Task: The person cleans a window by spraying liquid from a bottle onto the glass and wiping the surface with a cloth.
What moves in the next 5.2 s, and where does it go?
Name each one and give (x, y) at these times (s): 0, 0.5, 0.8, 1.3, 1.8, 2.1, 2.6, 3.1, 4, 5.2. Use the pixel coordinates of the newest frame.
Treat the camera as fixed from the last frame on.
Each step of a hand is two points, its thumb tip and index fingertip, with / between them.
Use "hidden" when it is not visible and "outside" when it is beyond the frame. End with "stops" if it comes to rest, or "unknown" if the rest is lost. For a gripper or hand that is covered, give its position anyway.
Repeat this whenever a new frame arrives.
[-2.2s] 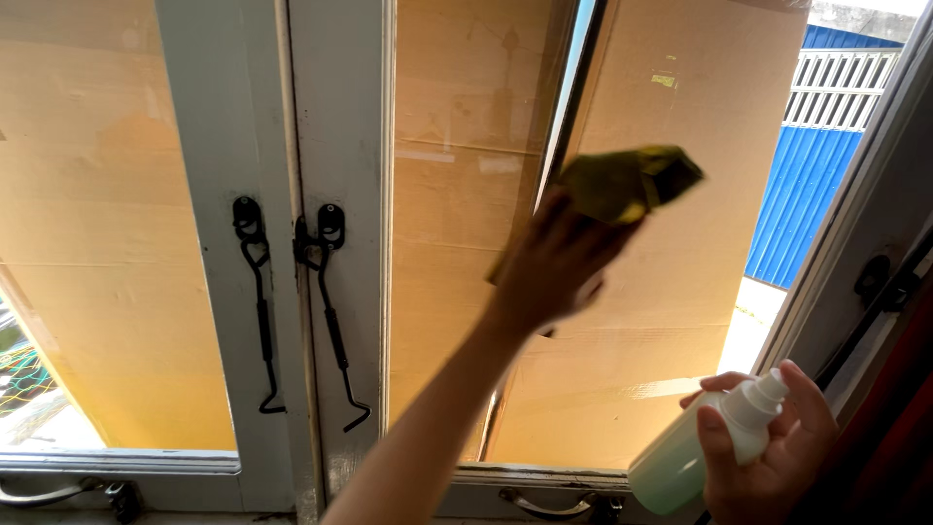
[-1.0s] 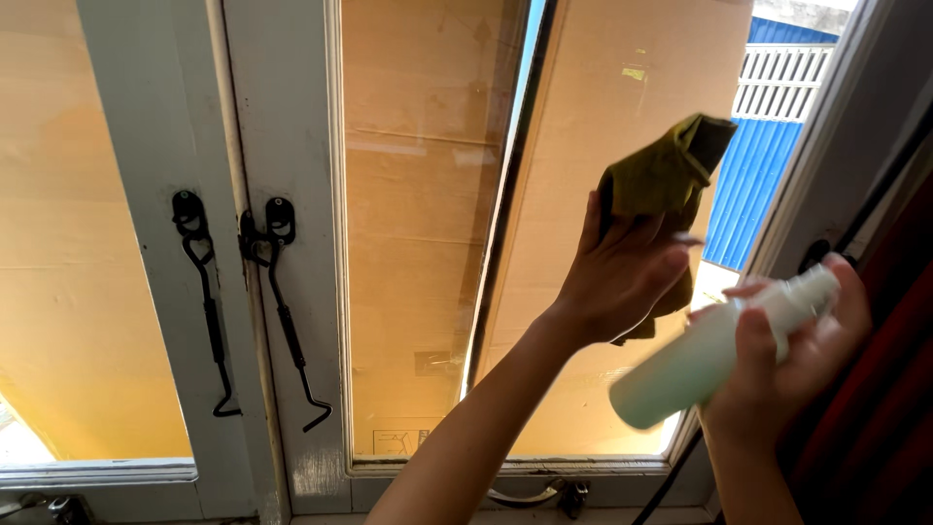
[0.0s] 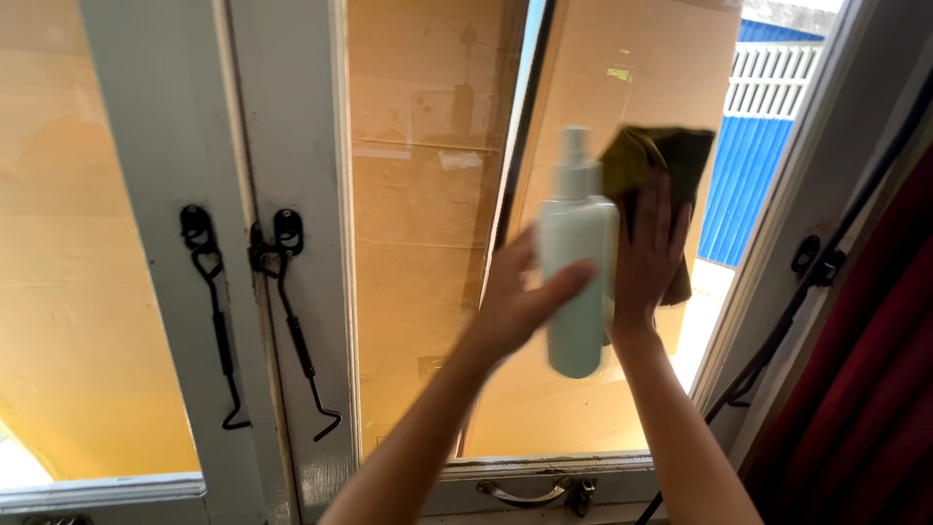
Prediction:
pale green spray bottle: (576, 270) (354, 267) (370, 283) (417, 278) (467, 289) (476, 273) (515, 244) (588, 226) (511, 243) hidden
olive yellow cloth: (652, 197) (575, 112) (503, 210) (506, 222) (694, 152) (669, 245) (561, 175) (707, 266) (592, 172) (673, 163)
left hand: (592, 278)/(588, 249) (357, 261)/(343, 207) (386, 272)/(358, 222) (444, 254)/(407, 214) (480, 241)/(453, 183) (508, 231)/(467, 195) (533, 208)/(533, 162) (600, 213)/(617, 165) (552, 200)/(522, 181) (535, 219)/(529, 187)
right hand: (603, 227)/(621, 192) (493, 138)/(523, 78) (442, 255)/(448, 201) (444, 263)/(446, 220) (637, 154)/(678, 109) (611, 242)/(647, 206) (517, 211)/(521, 175) (685, 260)/(714, 236) (537, 204)/(555, 162) (596, 173)/(637, 133)

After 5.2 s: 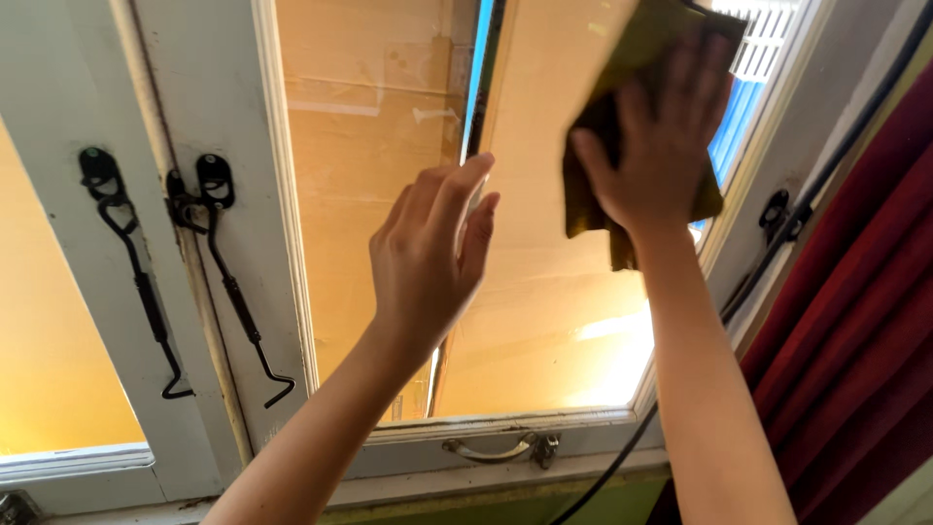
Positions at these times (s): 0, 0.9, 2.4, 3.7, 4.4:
olive yellow cloth: (652, 124) (697, 133) (575, 213) (619, 236) (671, 148)
left hand: (491, 196)/(482, 159) (507, 192)/(501, 153) (513, 175)/(511, 137) (504, 193)/(497, 162) (497, 189)/(500, 156)
right hand: (567, 136)/(613, 89) (633, 122)/(731, 77) (521, 229)/(564, 176) (573, 239)/(622, 200) (617, 112)/(643, 73)

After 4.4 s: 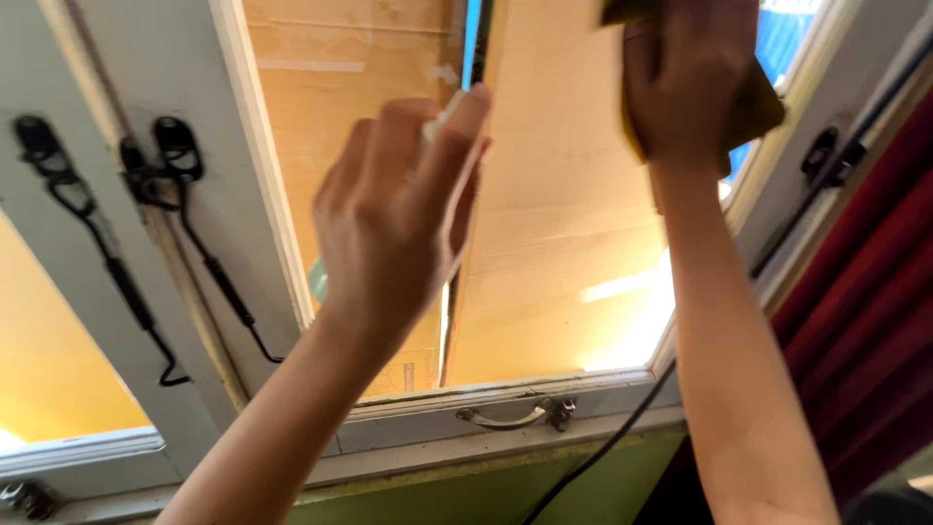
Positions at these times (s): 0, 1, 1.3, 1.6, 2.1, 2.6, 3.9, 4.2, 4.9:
pale green spray bottle: (382, 204) (382, 212) (380, 218) (376, 219) (364, 216) (381, 214) (400, 248) (413, 255) (415, 247)
olive yellow cloth: (697, 80) (768, 52) (729, 111) (690, 163) (715, 58) (612, 174) (621, 105) (638, 168) (778, 30)
left hand: (486, 135)/(487, 92) (484, 149)/(478, 110) (476, 161)/(470, 117) (476, 156)/(469, 115) (478, 157)/(478, 112) (473, 150)/(469, 111) (485, 196)/(487, 149) (493, 203)/(497, 160) (487, 197)/(497, 153)
right hand: (635, 35)/outside outside (667, 103)/(759, 43) (640, 152)/(726, 98) outside (563, 181)/(613, 123) (563, 118)/(611, 55) (587, 176)/(634, 118) outside

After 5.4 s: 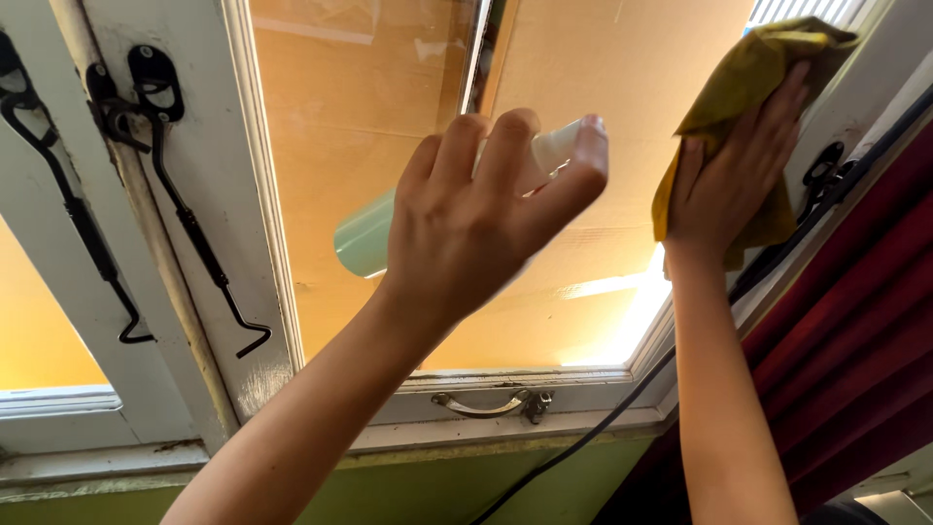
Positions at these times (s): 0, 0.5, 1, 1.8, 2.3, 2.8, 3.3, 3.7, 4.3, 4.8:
pale green spray bottle: (445, 204) (325, 209) (233, 190) (207, 196) (202, 192) (197, 194) (197, 194) (204, 201) stops
olive yellow cloth: (741, 134) (744, 167) (630, 176) (632, 60) (658, 73) (482, 117) (670, 77) (542, 18) (683, 179) (717, 75)
left hand: (529, 152)/(578, 133) (436, 146)/(434, 108) (256, 56)/outside (217, 55)/(218, 76) (173, 55)/(220, 68) (159, 57)/(208, 65) (162, 64)/(210, 71) (173, 68)/(217, 75) stops
right hand: (697, 139)/(769, 82) (691, 166)/(763, 107) (574, 196)/(600, 143) (554, 58)/outside (607, 51)/(732, 0) (420, 144)/(440, 51) (627, 67)/(721, 9) outside (645, 170)/(704, 119) (675, 68)/outside

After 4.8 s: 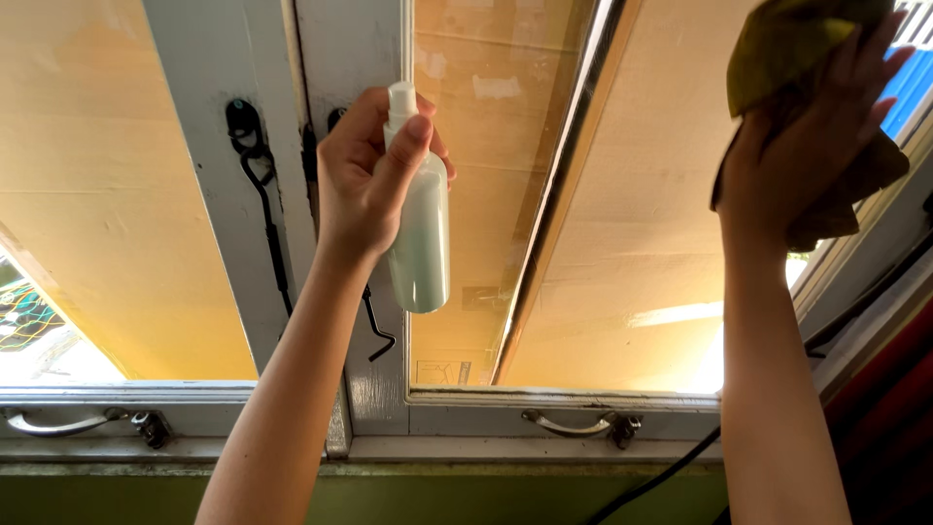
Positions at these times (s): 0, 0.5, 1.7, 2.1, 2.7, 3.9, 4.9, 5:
pale green spray bottle: (417, 211) (416, 213) (416, 212) (412, 213) (417, 221) (422, 230) (424, 219) (425, 215)
olive yellow cloth: (809, 114) (632, 72) (748, 124) (651, 32) (627, 213) (715, 61) (810, 82) (787, 64)
left hand: (424, 120)/(431, 120) (423, 126)/(430, 127) (429, 135)/(438, 129) (424, 140)/(437, 122) (426, 141)/(433, 131) (420, 145)/(431, 132) (420, 134)/(431, 126) (422, 131)/(428, 103)
right hand: (767, 108)/(852, 49) (567, 71)/outside (701, 123)/(756, 64) (610, 50)/outside (583, 225)/(590, 185) (624, 46)/outside (742, 3)/outside outside

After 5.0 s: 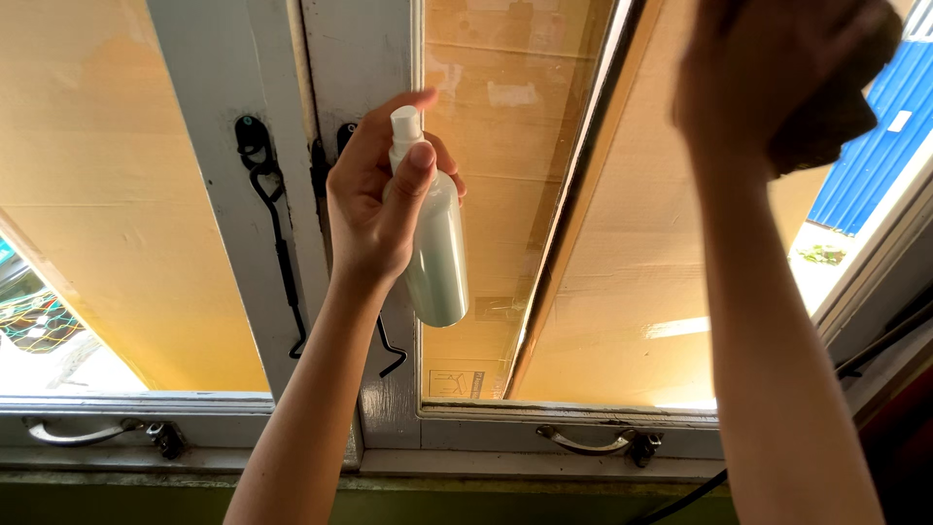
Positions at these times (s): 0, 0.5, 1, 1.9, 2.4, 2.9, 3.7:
pale green spray bottle: (432, 230) (442, 216) (451, 208) (439, 209) (432, 210) (406, 219) (400, 233)
olive yellow cloth: (809, 66) (722, 120) (779, 247) (770, 264) (837, 178) (676, 44) (747, 128)
left hand: (427, 148)/(434, 117) (448, 114)/(426, 89) (477, 79)/(462, 76) (524, 146)/(540, 88) (446, 118)/(443, 68) (421, 134)/(414, 75) (411, 153)/(406, 92)
right hand: outside (659, 128)/(687, 72) (729, 254)/(752, 233) (728, 265)/(760, 239) (782, 179)/(893, 136) (590, 7)/outside (700, 134)/(737, 55)

